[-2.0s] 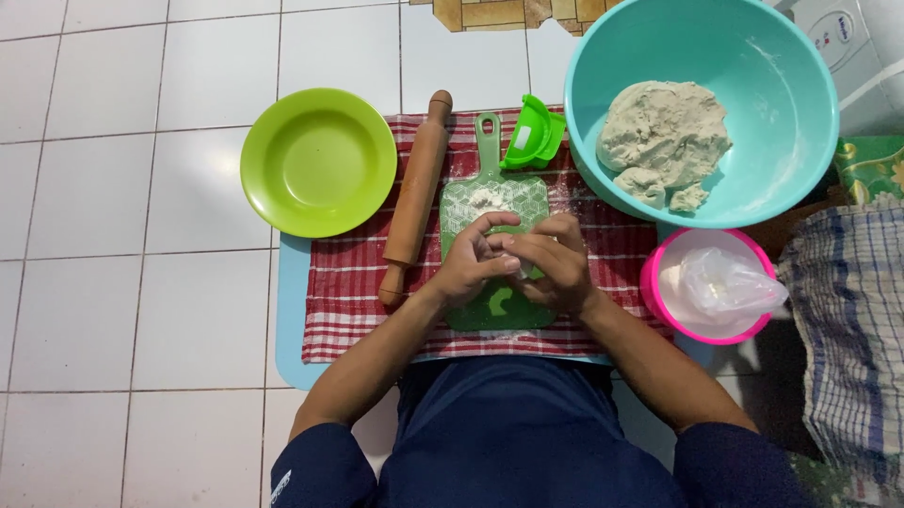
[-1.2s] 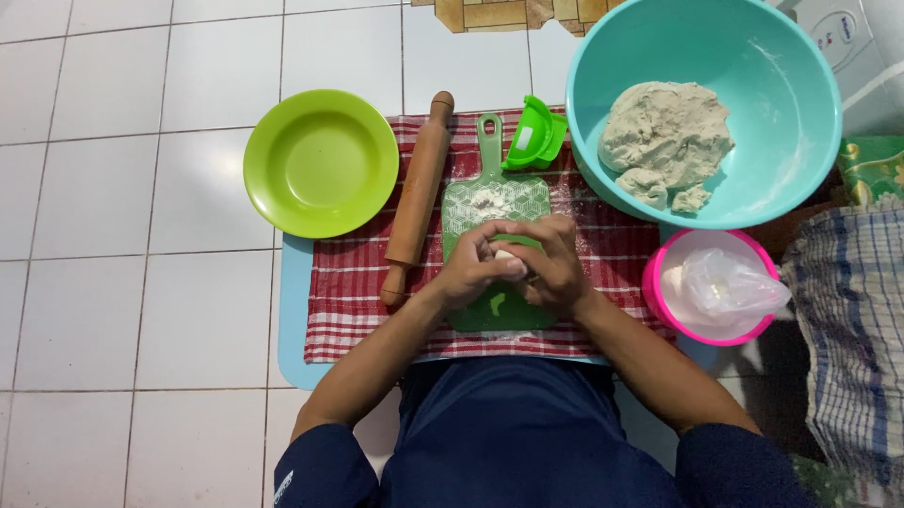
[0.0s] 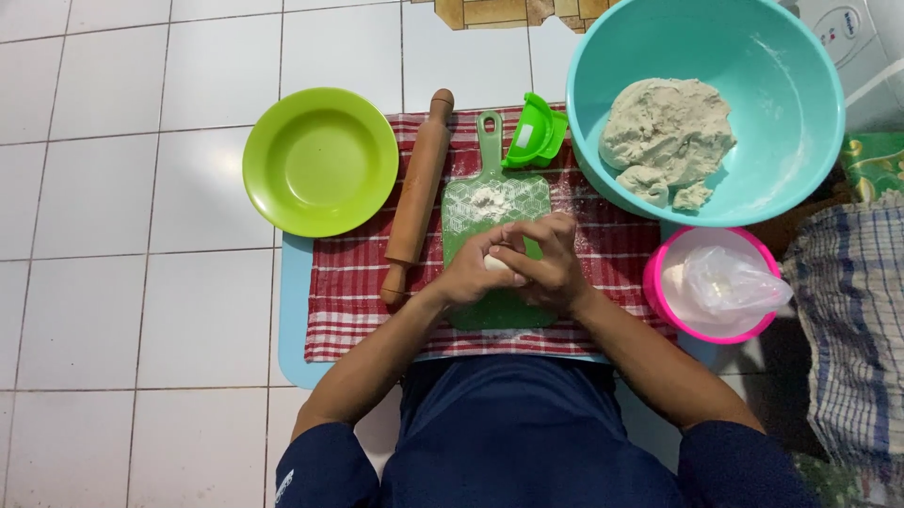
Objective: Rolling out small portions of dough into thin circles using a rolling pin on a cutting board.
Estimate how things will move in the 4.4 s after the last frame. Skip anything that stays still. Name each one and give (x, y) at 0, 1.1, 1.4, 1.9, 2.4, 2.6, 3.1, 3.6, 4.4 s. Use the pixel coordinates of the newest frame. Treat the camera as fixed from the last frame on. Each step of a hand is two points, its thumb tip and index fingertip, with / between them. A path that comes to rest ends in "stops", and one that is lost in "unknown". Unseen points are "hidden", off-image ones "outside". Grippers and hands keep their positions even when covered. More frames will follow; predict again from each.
left hand: (524, 280)/(520, 249) (522, 263)/(525, 221) (520, 258)/(516, 222) (521, 251)/(517, 230) (517, 246)/(517, 237) (513, 241)/(515, 230) (493, 226)/(495, 241) (501, 227)/(501, 225) (521, 259)/(515, 249)
right hand: (504, 270)/(493, 251) (512, 251)/(508, 242) (509, 253)/(509, 229) (508, 254)/(509, 223) (501, 259)/(504, 234) (496, 260)/(511, 226) (497, 262)/(510, 230) (499, 261)/(511, 226) (502, 262)/(491, 240)

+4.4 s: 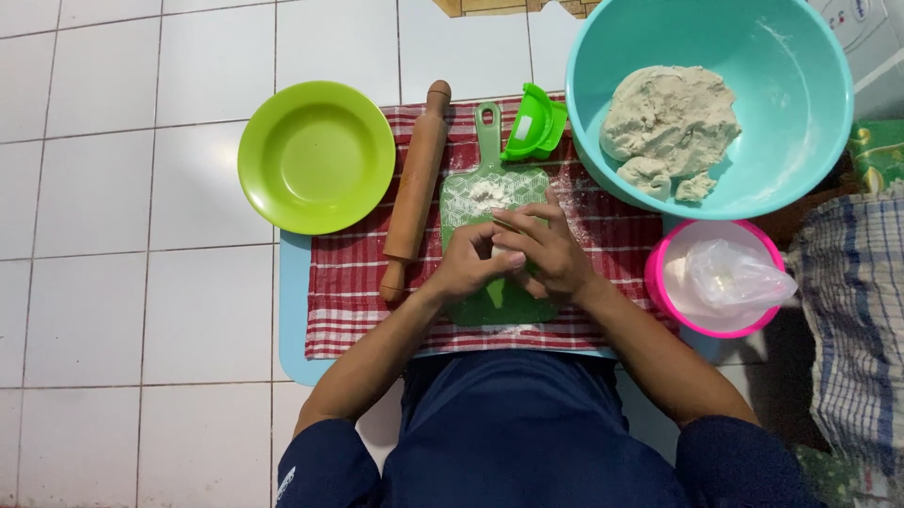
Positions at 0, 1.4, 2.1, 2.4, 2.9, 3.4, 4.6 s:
small piece of white dough: (506, 251) (511, 238) (514, 231) (513, 233) (520, 234) (524, 246) (520, 222)
left hand: (521, 255)/(515, 244) (514, 232)/(509, 220) (507, 226)/(510, 214) (517, 234)/(515, 214) (513, 234)/(512, 218) (522, 245)/(521, 232) (522, 231)/(518, 217)
right hand: (501, 258)/(490, 236) (492, 268)/(507, 215) (504, 263)/(519, 205) (519, 233)/(519, 222) (521, 230)/(523, 224) (521, 236)/(524, 241) (527, 218)/(530, 234)

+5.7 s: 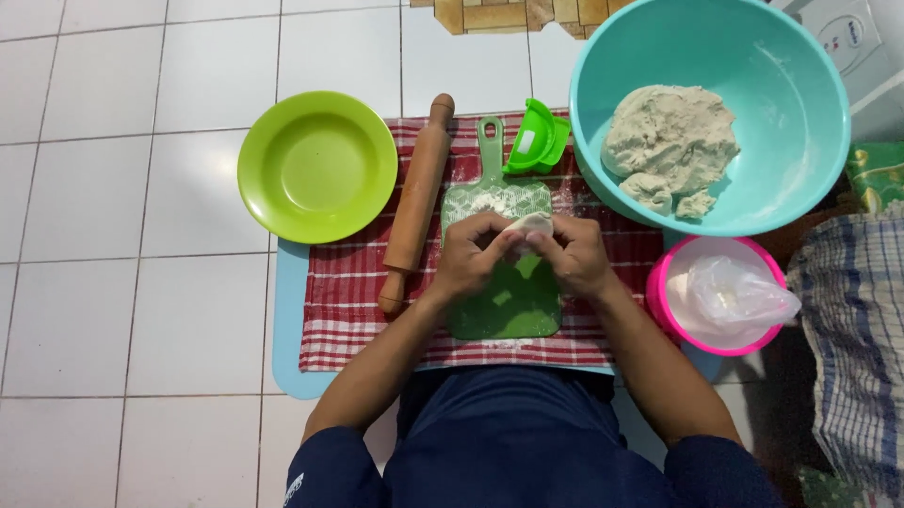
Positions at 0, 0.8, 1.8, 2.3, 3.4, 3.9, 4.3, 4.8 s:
small piece of white dough: (528, 233) (527, 230) (519, 243) (519, 235) (524, 254) (522, 246) (513, 256) (525, 250)
left hand: (521, 228)/(522, 238) (511, 221)/(513, 210) (511, 225)/(514, 239) (516, 227)/(511, 245) (525, 240)/(524, 232) (518, 224)/(519, 236) (511, 222)/(508, 235) (525, 239)/(512, 255)
right hand: (529, 229)/(540, 248) (524, 227)/(525, 212) (520, 226)/(522, 241) (516, 234)/(529, 246) (530, 228)/(525, 228) (526, 228)/(518, 230) (517, 236)/(515, 245) (526, 233)/(533, 260)

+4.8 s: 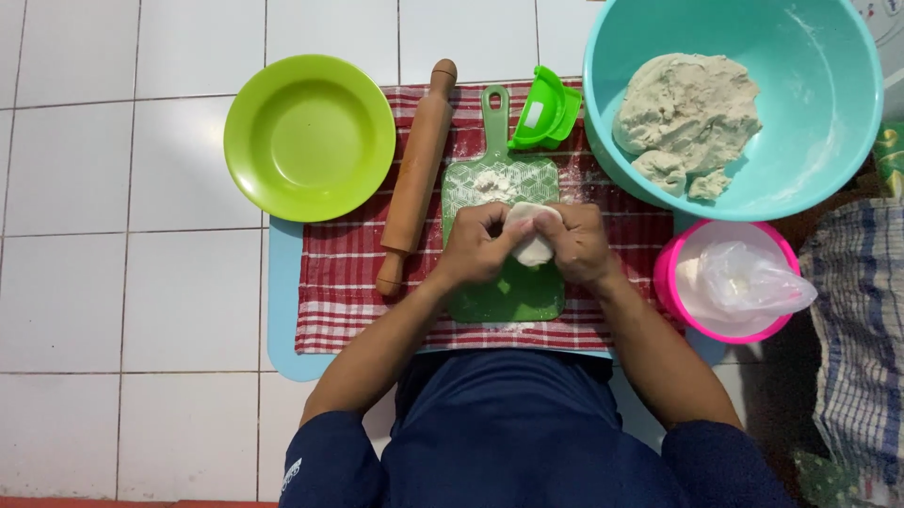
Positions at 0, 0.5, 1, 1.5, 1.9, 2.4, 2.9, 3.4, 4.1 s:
small piece of white dough: (533, 233) (525, 215) (529, 216) (520, 219) (519, 218) (505, 238) stops
wooden rolling pin: (417, 175) (417, 175) (417, 175) (417, 175) (417, 175) (417, 175) (417, 173) (465, 191) (494, 259)
left hand: (533, 221)/(518, 238) (529, 214)/(516, 207) (522, 203)/(518, 213) (524, 208)/(517, 222) (506, 192)/(508, 211) (505, 244)/(501, 212) (437, 226)/(395, 214) (422, 250)/(403, 203) (498, 304)/(471, 228)
right hand: (534, 214)/(540, 243) (529, 212)/(532, 221) (533, 219)/(536, 228) (540, 205)/(542, 229) (520, 219)/(531, 229) (516, 237)/(517, 216) (499, 269)/(499, 226) (526, 234)/(541, 203) (537, 267)/(560, 222)

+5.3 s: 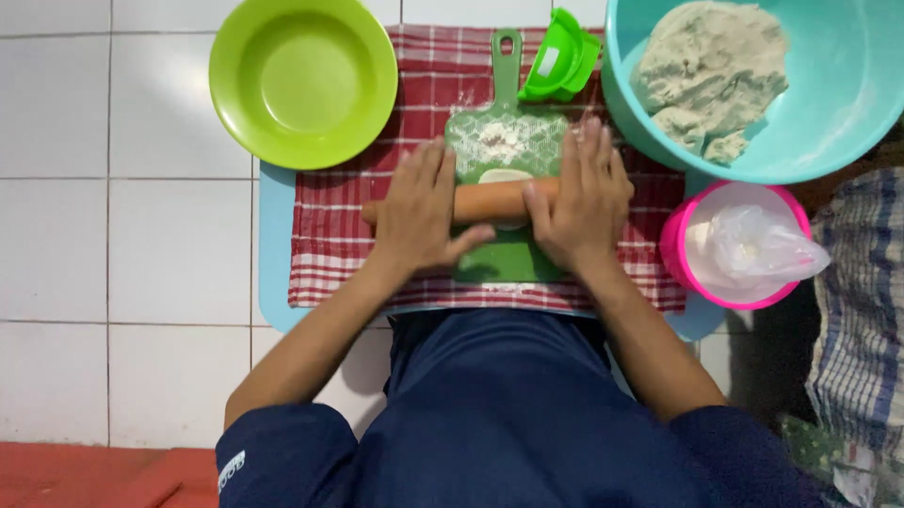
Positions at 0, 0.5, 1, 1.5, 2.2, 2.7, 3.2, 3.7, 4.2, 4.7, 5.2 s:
small piece of white dough: (506, 198) (506, 198) (506, 198) (494, 201) (528, 198) (512, 208) stops
wooden rolling pin: (494, 203) (480, 166) (490, 229) (492, 235) (485, 239) (497, 168) (496, 205) (489, 184) (491, 218) (487, 227) (489, 181)
left hand: (494, 231)/(452, 150) (491, 165)/(457, 84) (495, 297)/(468, 205) (475, 250)/(466, 222) (443, 241)/(441, 212) (463, 191)/(468, 145) (507, 244)/(476, 159) (503, 183)/(464, 108) (506, 263)/(467, 174) (494, 295)/(459, 188) (507, 177)/(475, 95)
right hand: (528, 185)/(570, 128) (525, 109)/(568, 51) (535, 241)/(567, 196) (489, 196)/(490, 175) (544, 191)/(547, 170) (591, 171)/(594, 172) (538, 211)/(572, 171) (536, 138)/(574, 88) (536, 221)/(568, 167) (526, 243)/(563, 193) (546, 131)/(567, 86)

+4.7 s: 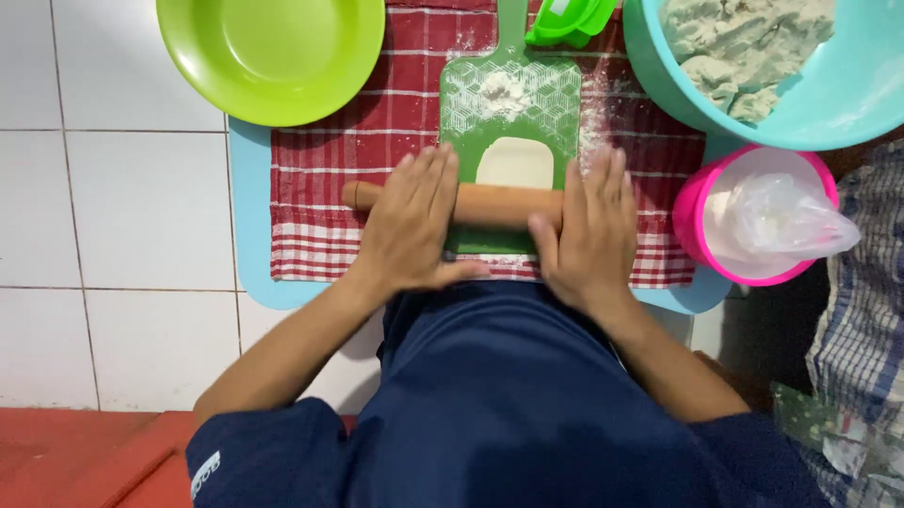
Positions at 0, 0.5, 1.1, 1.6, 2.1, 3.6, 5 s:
small piece of white dough: (514, 176) (514, 176) (514, 176) (507, 191) (535, 202) (509, 189) (509, 189)
wooden rolling pin: (489, 205) (491, 149) (489, 219) (486, 222) (469, 274) (493, 203) (482, 177)
left hand: (494, 278)/(457, 157) (511, 145)/(476, 43) (475, 238)/(473, 196) (470, 232)/(471, 208) (444, 275)/(445, 239) (512, 241)/(482, 155) (503, 202)/(474, 103)
right hand: (531, 220)/(574, 162) (557, 89)/(585, 33) (532, 174)/(542, 139) (512, 172)/(525, 155) (559, 188)/(549, 179) (538, 201)/(585, 137) (523, 153)/(574, 81)

